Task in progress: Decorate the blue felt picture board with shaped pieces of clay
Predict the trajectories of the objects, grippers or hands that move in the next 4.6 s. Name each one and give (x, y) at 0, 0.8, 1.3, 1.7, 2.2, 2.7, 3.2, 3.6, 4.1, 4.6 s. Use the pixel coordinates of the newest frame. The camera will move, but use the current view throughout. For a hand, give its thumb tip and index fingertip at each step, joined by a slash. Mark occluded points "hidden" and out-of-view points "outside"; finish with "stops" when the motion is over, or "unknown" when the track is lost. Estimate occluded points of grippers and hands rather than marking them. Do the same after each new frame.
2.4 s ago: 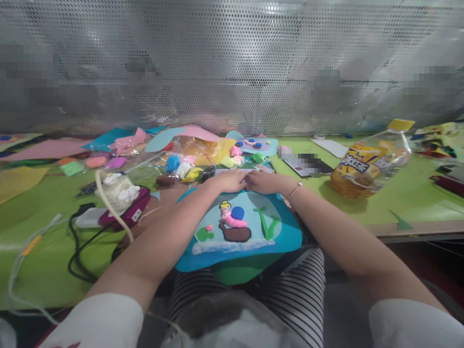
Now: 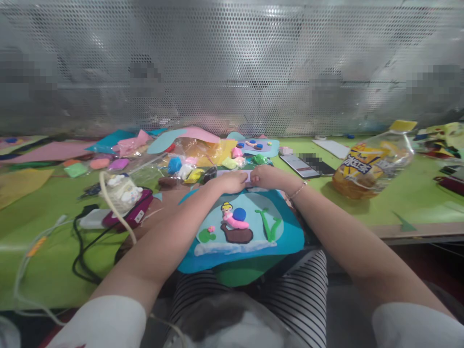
black clay lump: (210, 174) (210, 174) (210, 174) (210, 174) hidden hidden hidden (231, 172) (238, 168) (240, 171)
left hand: (251, 185)/(244, 185) (253, 187)/(249, 183) (253, 189)/(249, 183) (253, 188)/(248, 184) (234, 166)/(226, 159) (214, 166)/(215, 157) (242, 173)/(249, 160) (240, 180)/(232, 169) (240, 173)/(240, 160) (243, 177)/(244, 164)
right hand: (251, 183)/(258, 185) (257, 183)/(254, 186) (255, 185)/(256, 188) (253, 185)/(255, 188) (256, 177)/(249, 173) (251, 173)/(244, 170) (246, 178)/(239, 178) (246, 179)/(237, 177) (245, 168)/(238, 168) (247, 170)/(246, 175)

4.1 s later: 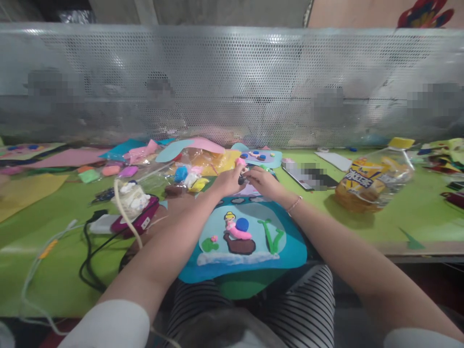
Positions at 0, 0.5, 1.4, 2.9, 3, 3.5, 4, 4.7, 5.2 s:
left hand: (244, 183)/(245, 170) (247, 187)/(248, 175) (238, 182)/(235, 173) (238, 184)/(234, 175) (238, 184)/(234, 175) (238, 185)/(235, 177) (240, 186)/(236, 178) stops
right hand: (249, 178)/(242, 179) (251, 180)/(250, 185) (245, 188)/(244, 189) (243, 192)/(245, 191) (243, 191)/(245, 192) (243, 185)/(250, 192) (243, 194)/(243, 193) stops

